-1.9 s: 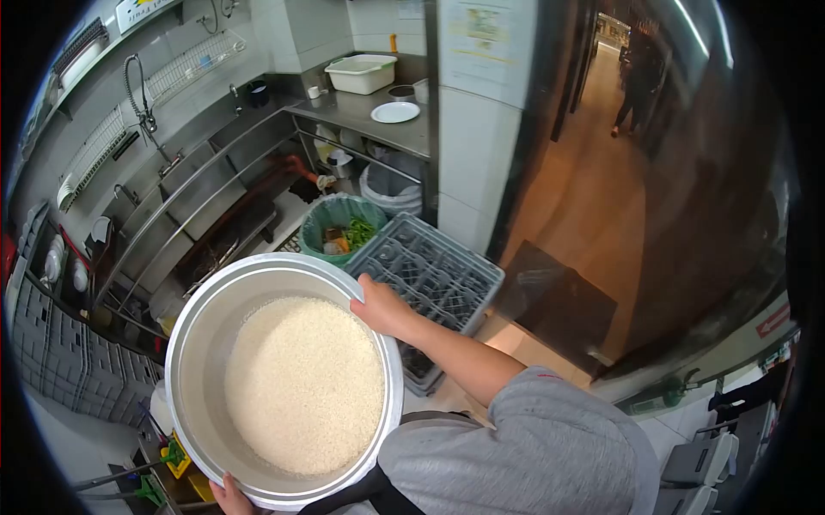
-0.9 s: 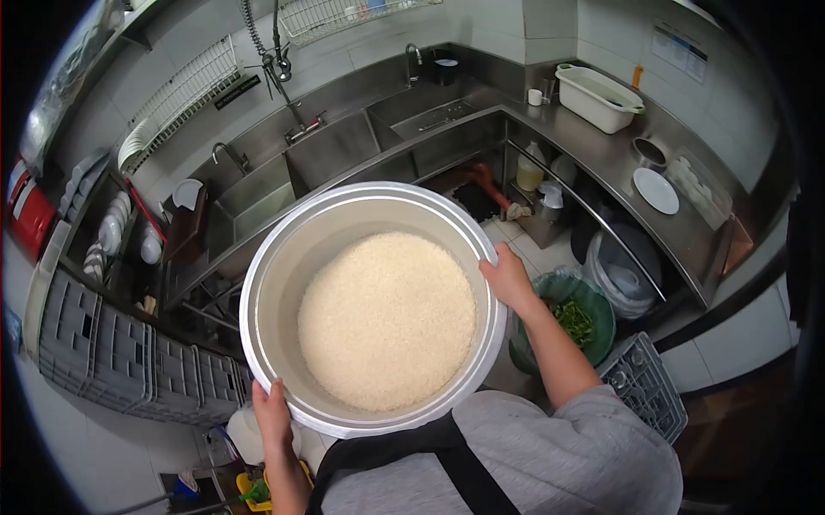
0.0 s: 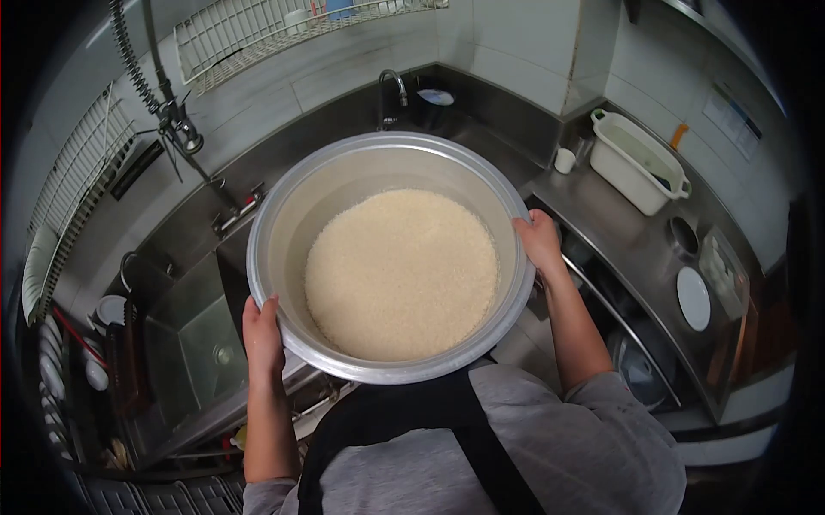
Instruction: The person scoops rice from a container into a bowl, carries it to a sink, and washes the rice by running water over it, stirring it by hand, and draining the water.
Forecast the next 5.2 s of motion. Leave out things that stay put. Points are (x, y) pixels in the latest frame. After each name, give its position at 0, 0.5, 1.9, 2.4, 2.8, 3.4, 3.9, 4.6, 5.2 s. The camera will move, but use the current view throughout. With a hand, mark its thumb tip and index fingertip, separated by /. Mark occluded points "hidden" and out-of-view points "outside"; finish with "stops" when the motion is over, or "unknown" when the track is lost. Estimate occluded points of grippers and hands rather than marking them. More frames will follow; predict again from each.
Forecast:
large metal pot of rice: (391, 259) (419, 170) (425, 198) stops
left hand: (273, 294)/(275, 283) (354, 164)/(355, 165) (394, 220)/(382, 213) (391, 221)/(392, 219) (395, 240)/(394, 235) (396, 249)/(394, 247) (390, 222)/(391, 220) (388, 203)/(386, 207) (390, 203)/(387, 207)
right hand: (515, 217)/(516, 219) (489, 130)/(489, 134) (393, 150)/(390, 139) (417, 149)/(418, 152) (478, 189)/(477, 190) (477, 188)/(476, 189) (468, 196)/(468, 201) (406, 183)/(403, 180) (410, 178)/(409, 176)

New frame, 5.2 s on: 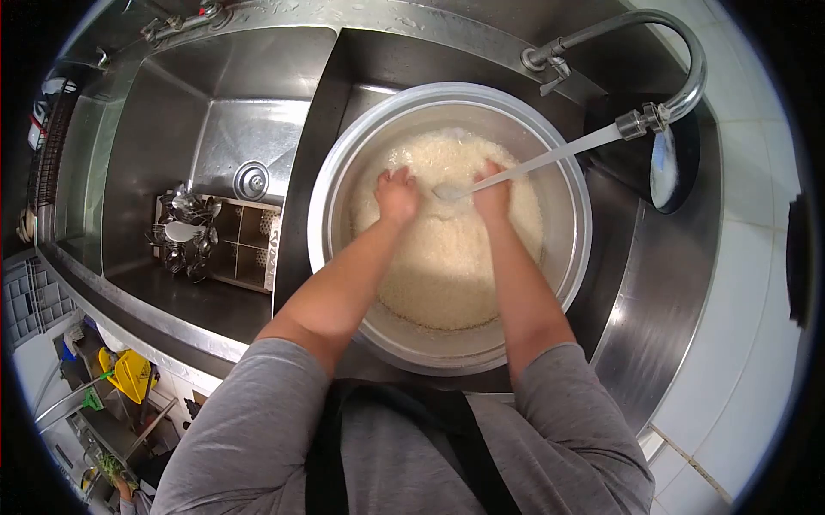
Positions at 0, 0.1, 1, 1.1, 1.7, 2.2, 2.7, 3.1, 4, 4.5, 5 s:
left hand: (407, 172)/(400, 167) (423, 176)/(425, 174) (416, 214)/(419, 210) (431, 200)/(437, 197) (459, 159)/(458, 151) (441, 164)/(443, 161) (397, 215)/(379, 201) (453, 187)/(453, 188) (445, 217)/(439, 223) (473, 164)/(468, 164) (439, 159)/(435, 147)
right hand: (480, 166)/(485, 157) (454, 173)/(461, 163) (486, 209)/(486, 207) (478, 204)/(471, 202) (466, 153)/(464, 146) (456, 171)/(454, 173) (505, 207)/(516, 207) (476, 189)/(459, 187) (481, 215)/(463, 224) (496, 156)/(476, 151) (480, 157)/(487, 150)

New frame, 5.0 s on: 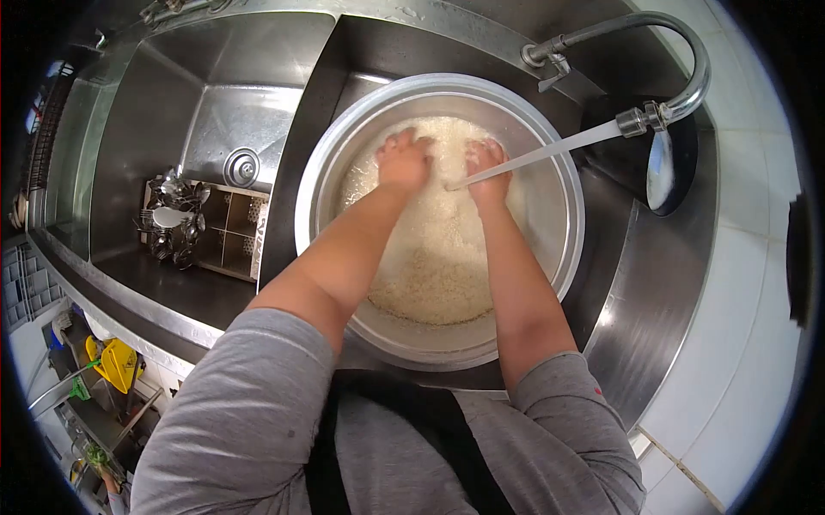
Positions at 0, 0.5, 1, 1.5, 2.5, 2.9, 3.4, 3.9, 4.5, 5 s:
left hand: (432, 150)/(429, 138) (431, 165)/(429, 163) (394, 221)/(372, 217) (451, 164)/(435, 158) (443, 191)/(436, 184) (385, 220)/(369, 199) (433, 244)/(420, 251) (464, 161)/(463, 157) (427, 171)/(431, 155) (446, 164)/(445, 166)
right hand: (473, 150)/(481, 144) (459, 159)/(461, 158) (493, 224)/(495, 233) (483, 173)/(469, 169) (466, 180)/(451, 177) (493, 223)/(505, 228) (449, 236)/(425, 244) (481, 149)/(470, 146) (493, 170)/(497, 169) (470, 170)/(460, 166)

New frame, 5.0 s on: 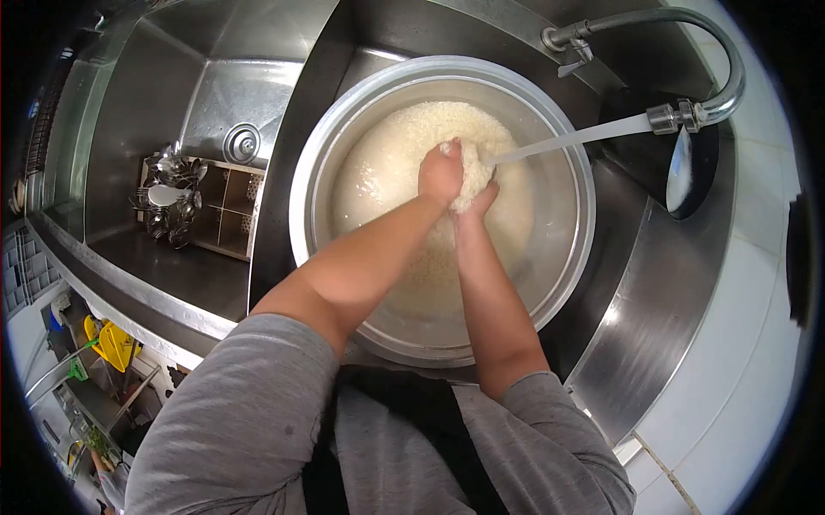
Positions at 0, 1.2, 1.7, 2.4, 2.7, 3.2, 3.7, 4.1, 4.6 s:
left hand: (455, 146)/(454, 148) (424, 177)/(430, 153) (389, 235)/(381, 224) (435, 161)/(438, 129) (408, 166)/(401, 140) (421, 233)/(405, 235) (433, 161)/(425, 149) (397, 178)/(384, 161) (422, 183)/(434, 165)
right hand: (481, 154)/(469, 149) (470, 155)/(466, 149) (477, 250)/(472, 258) (439, 158)/(432, 147) (478, 144)/(486, 140) (471, 237)/(460, 245) (442, 166)/(453, 158) (490, 186)/(496, 188) (408, 222)/(405, 208)

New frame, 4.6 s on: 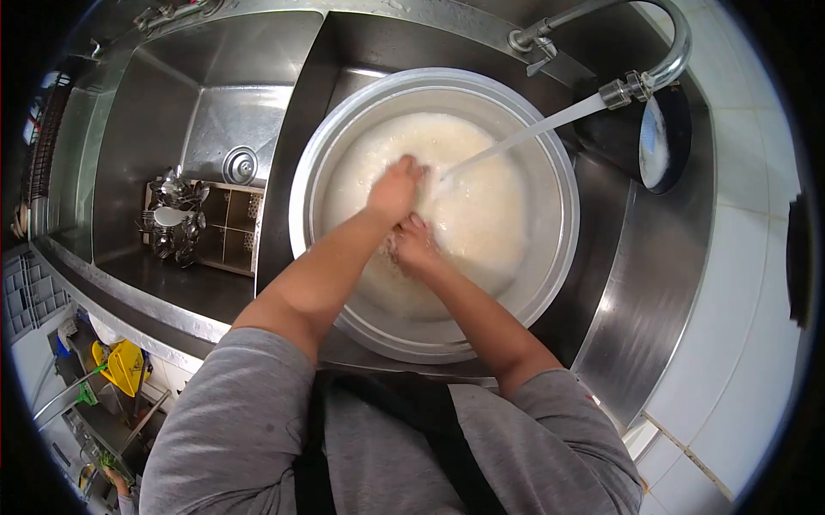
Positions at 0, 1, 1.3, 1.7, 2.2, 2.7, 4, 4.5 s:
left hand: (411, 189)/(421, 171) (405, 245)/(405, 255) (412, 215)/(416, 202) (390, 193)/(391, 182) (381, 236)/(372, 233) (416, 251)/(413, 244) (421, 272)/(419, 263) (434, 173)/(431, 159)
right hand: (401, 227)/(397, 215) (429, 253)/(419, 264) (413, 263)/(408, 248) (428, 199)/(430, 187) (488, 220)/(499, 224) (427, 254)/(423, 252) (433, 274)/(423, 275) (422, 206)/(419, 196)

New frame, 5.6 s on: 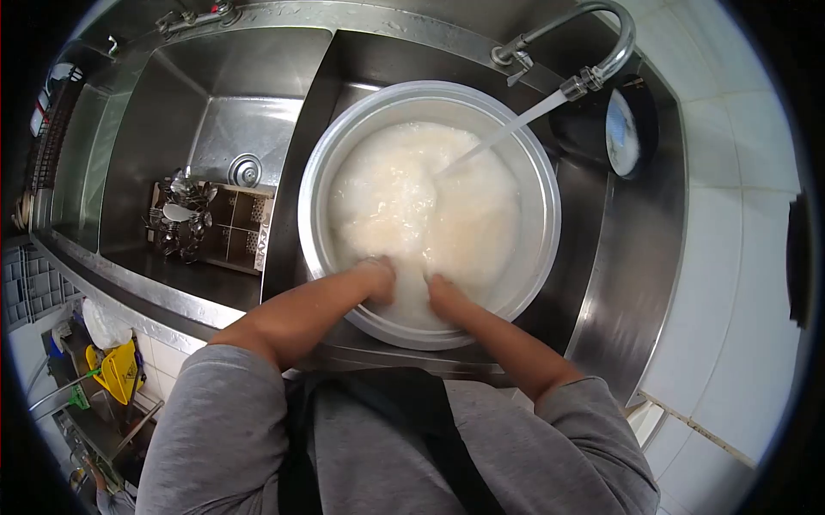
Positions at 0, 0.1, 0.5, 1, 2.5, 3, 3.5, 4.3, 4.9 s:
left hand: (386, 291)/(385, 277) (393, 289)/(391, 277) (413, 187)/(415, 189) (375, 198)/(362, 178) (373, 190)/(373, 179) (409, 256)/(413, 251) (416, 252)/(422, 244) (374, 210)/(360, 192) (426, 250)/(425, 261)
right hand: (428, 290)/(428, 283) (429, 291)/(430, 287) (421, 196)/(429, 188) (474, 206)/(488, 194) (462, 183)/(472, 173) (432, 250)/(433, 241) (422, 281)/(422, 265) (477, 213)/(491, 198) (415, 267)/(412, 269)

